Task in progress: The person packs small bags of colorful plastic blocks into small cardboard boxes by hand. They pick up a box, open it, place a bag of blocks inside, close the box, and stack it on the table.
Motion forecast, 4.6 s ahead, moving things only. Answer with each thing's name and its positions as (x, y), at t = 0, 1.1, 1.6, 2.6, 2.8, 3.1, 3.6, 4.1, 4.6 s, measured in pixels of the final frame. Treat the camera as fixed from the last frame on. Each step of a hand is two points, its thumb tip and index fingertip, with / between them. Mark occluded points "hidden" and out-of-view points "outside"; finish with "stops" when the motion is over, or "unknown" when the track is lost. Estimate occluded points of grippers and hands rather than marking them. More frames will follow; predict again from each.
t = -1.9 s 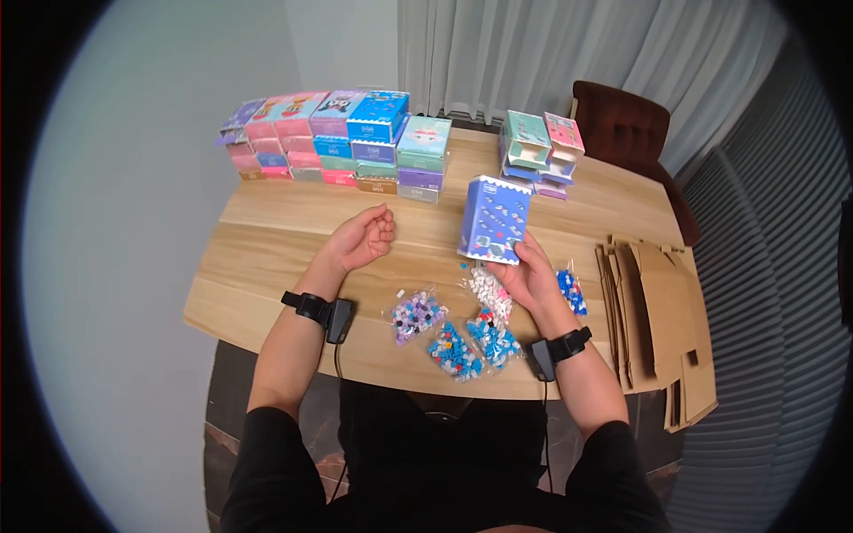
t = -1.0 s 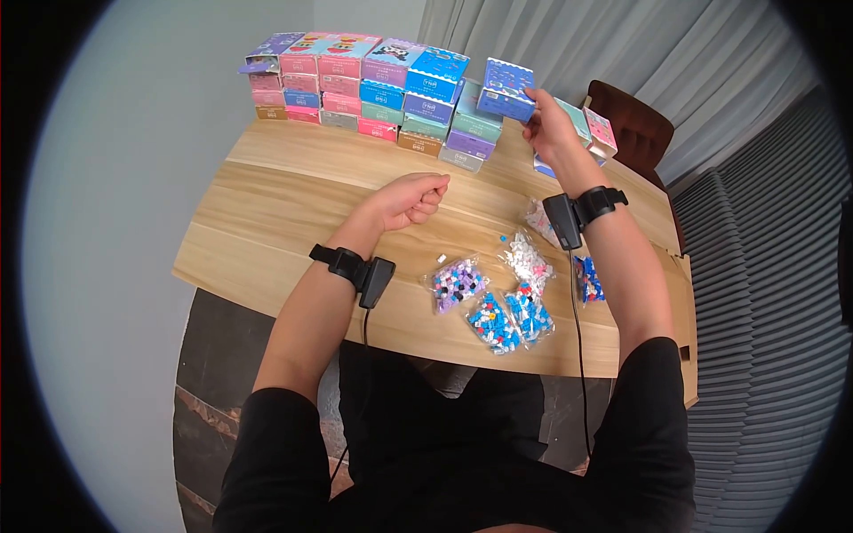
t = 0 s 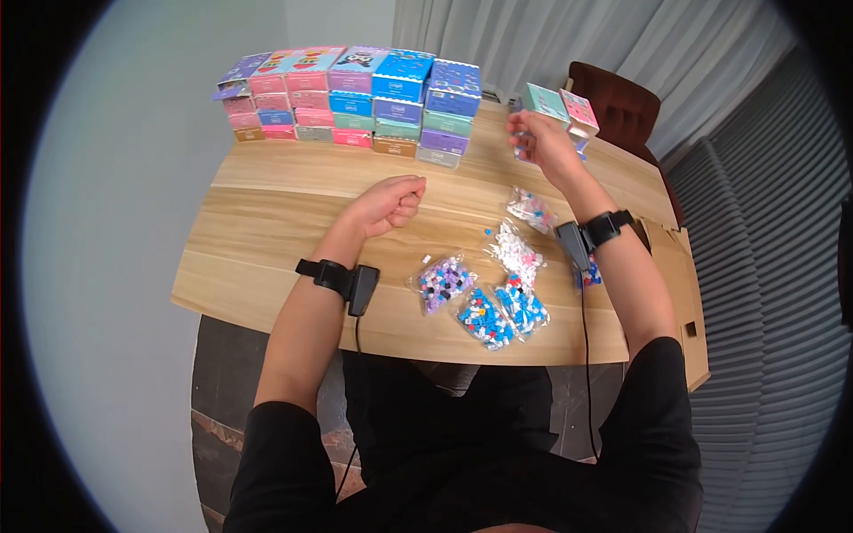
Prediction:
mint green box: (546, 104) (546, 104) (546, 104) (452, 196) (451, 198) (462, 205) (526, 211) stops
bag of purple blocks: (444, 281) (444, 281) (444, 281) (444, 281) (444, 281) (444, 281) (444, 281) (444, 271) (454, 209)
left hand: (420, 182)/(413, 193) (419, 181)/(413, 193) (420, 183)/(411, 194) (425, 193)/(443, 183) (424, 192)/(439, 180) (434, 211)/(450, 195) (434, 265)/(456, 239) (463, 278)/(459, 237) (464, 195)/(459, 180)
right hand: (524, 116)/(511, 125) (576, 147)/(561, 160) (559, 128)/(548, 145) (516, 184)/(490, 174) (508, 212)/(475, 180) (472, 227)/(464, 189) (570, 196)/(515, 191) (563, 205)/(523, 194) (564, 205)/(525, 193)

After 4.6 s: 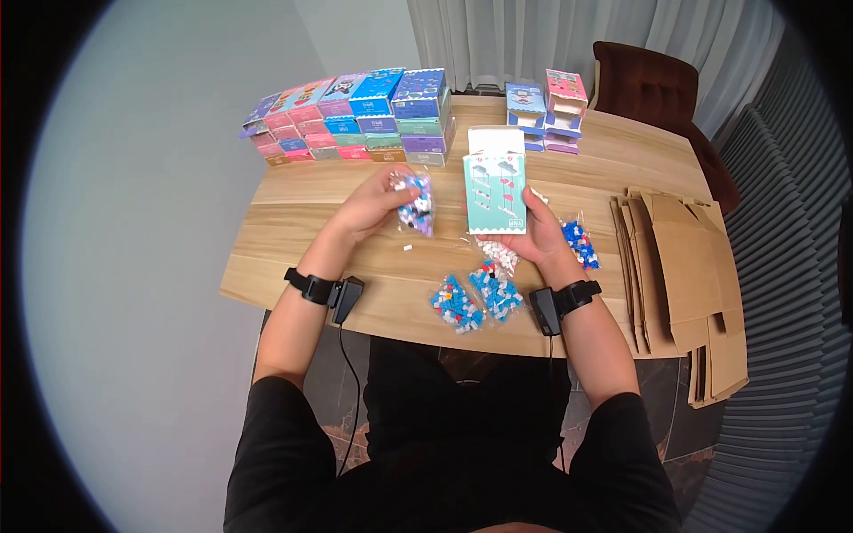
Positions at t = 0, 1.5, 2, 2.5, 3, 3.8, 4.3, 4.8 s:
mint green box: (496, 192) (475, 221) (475, 221) (477, 224) (478, 225) (478, 230) (486, 213) (479, 222)
left hand: (416, 189)/(416, 176) (425, 166)/(425, 154) (448, 192)/(452, 181) (451, 206)/(464, 191) (460, 201)/(471, 187) (458, 208)/(482, 191) (454, 207)/(468, 177) (455, 240)/(481, 197)
right hand: (525, 186)/(490, 179) (492, 232)/(472, 202) (491, 234)/(472, 202) (491, 231)/(472, 202) (490, 232)/(472, 202) (489, 236)/(468, 205) (501, 220)/(479, 190) (504, 227)/(477, 200)

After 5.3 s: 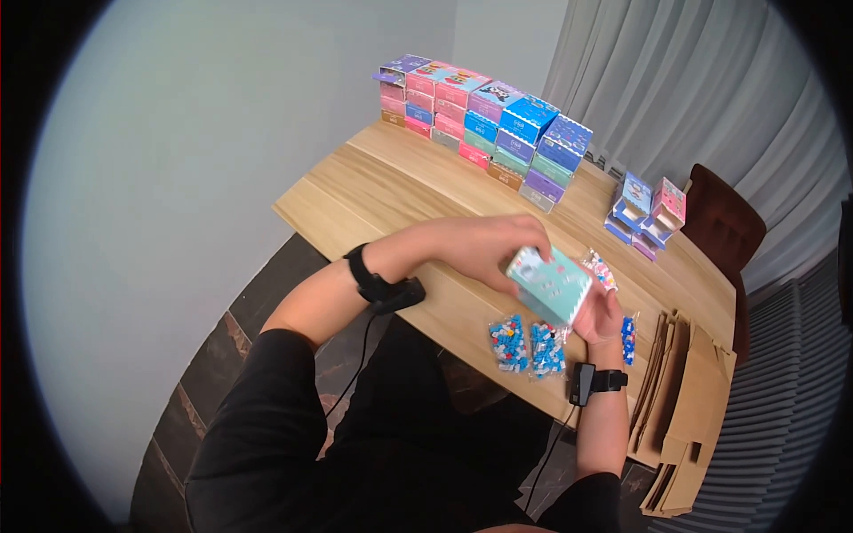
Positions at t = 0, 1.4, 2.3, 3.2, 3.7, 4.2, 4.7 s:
mint green box: (549, 285) (382, 127) stops
pink box: (668, 205) (668, 205) (668, 205) (668, 205) (671, 206) (657, 221) (547, 240)
left hand: (510, 289)/(545, 258) (380, 141)/(359, 120) (500, 183)/(496, 190) (508, 190)/(495, 198) (509, 190)/(496, 198) (511, 192)/(511, 202) (522, 220)/(539, 221)
right hand: (614, 289)/(572, 261) (611, 277)/(581, 255) (606, 277)/(582, 259) (682, 229)/(688, 236) (682, 229)/(683, 232) (684, 223)/(683, 221) (584, 226)/(583, 222)

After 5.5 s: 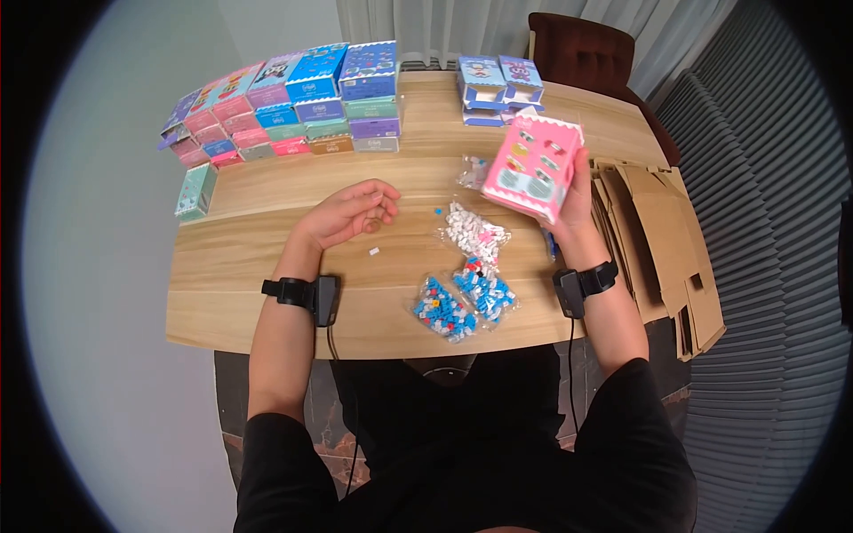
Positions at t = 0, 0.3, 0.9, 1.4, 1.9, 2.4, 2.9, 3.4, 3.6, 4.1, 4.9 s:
pink box: (533, 167) (574, 184) (542, 189) (538, 196) (520, 228) (512, 236) (507, 241) (510, 232) (531, 243) (538, 258) (517, 259)
bag of white and pastel blocks: (475, 172) (475, 172) (475, 172) (476, 174) (471, 144) (486, 173) (520, 209) hidden hidden hidden hidden
left hand: (379, 195)/(393, 197) (380, 192)/(394, 197) (457, 187)/(443, 166) (478, 192)/(465, 157) (452, 171)/(441, 104) (453, 200)/(472, 129) (475, 223)/(520, 175) (492, 209)/(517, 166) (516, 214)/(540, 181) (512, 238)/(515, 228) (490, 296)/(508, 257)
right hand: (586, 148)/(530, 133) (602, 151)/(543, 135) (591, 161)/(537, 145) (591, 165)/(528, 150) (557, 176)/(510, 163) (541, 186)/(499, 190) (534, 191)/(491, 200) (538, 181)/(500, 185) (533, 186)/(496, 193) (539, 193)/(504, 206) (539, 200)/(483, 215)

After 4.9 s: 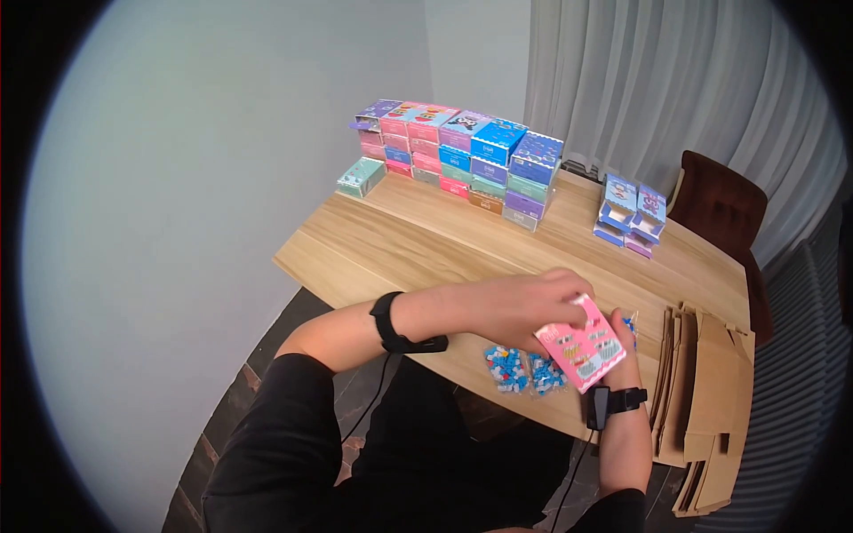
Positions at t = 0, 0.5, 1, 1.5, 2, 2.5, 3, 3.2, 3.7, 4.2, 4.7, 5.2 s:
pink box: (581, 342) (375, 167) (356, 162) stops
light blue cartoon box: (618, 200) (618, 200) (618, 200) (618, 200) (618, 200) (618, 200) (618, 200) (617, 198) (606, 209) (524, 246) (565, 251) (582, 277)
left hand: (548, 351)/(573, 325) (372, 184)/(352, 179) (360, 167)/(335, 167) (366, 180)/(340, 165) (405, 188)/(400, 183) (490, 212)/(487, 221) (490, 216)/(478, 228) (489, 215)/(478, 227) (491, 217)/(486, 226) (500, 241)/(522, 230) (506, 267)/(528, 264) (497, 357)/(531, 327)
right hand: (618, 307)/(574, 305) (621, 298)/(571, 287) (619, 301)/(572, 286) (619, 302)/(573, 286) (619, 300)/(578, 285) (628, 299)/(587, 279) (616, 238)/(623, 230) (609, 220)/(620, 214) (623, 220)/(626, 218) (561, 243)/(561, 229) (573, 264)/(586, 240) (616, 281)/(596, 261)

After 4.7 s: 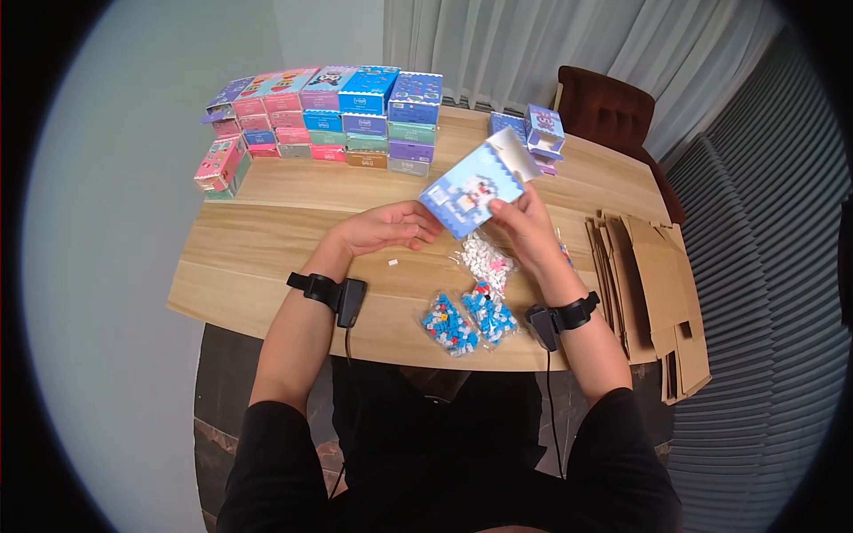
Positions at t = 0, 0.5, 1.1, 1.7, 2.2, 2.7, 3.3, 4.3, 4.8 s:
light blue cartoon box: (472, 189) (497, 211) (490, 233) (475, 242) (475, 244) (488, 236) (498, 211) (470, 230) (470, 237)
bag of blue and white blocks: (449, 326) (449, 326) (413, 261) (449, 189) (459, 194) hidden hidden hidden hidden
left hand: (415, 226)/(435, 214) (439, 325)/(462, 280) (411, 280)/(407, 241) (442, 207)/(438, 138) (460, 216)/(465, 157) (474, 221)/(484, 194) (480, 265)/(470, 250) (469, 209)/(474, 197) (467, 226)/(476, 208)
right hand: (490, 202)/(495, 173) (540, 208)/(511, 192) (527, 214)/(504, 202) (499, 231)/(495, 205) (497, 233)/(494, 207) (508, 222)/(500, 204) (532, 206)/(516, 196) (488, 249)/(478, 218) (489, 243)/(479, 219)

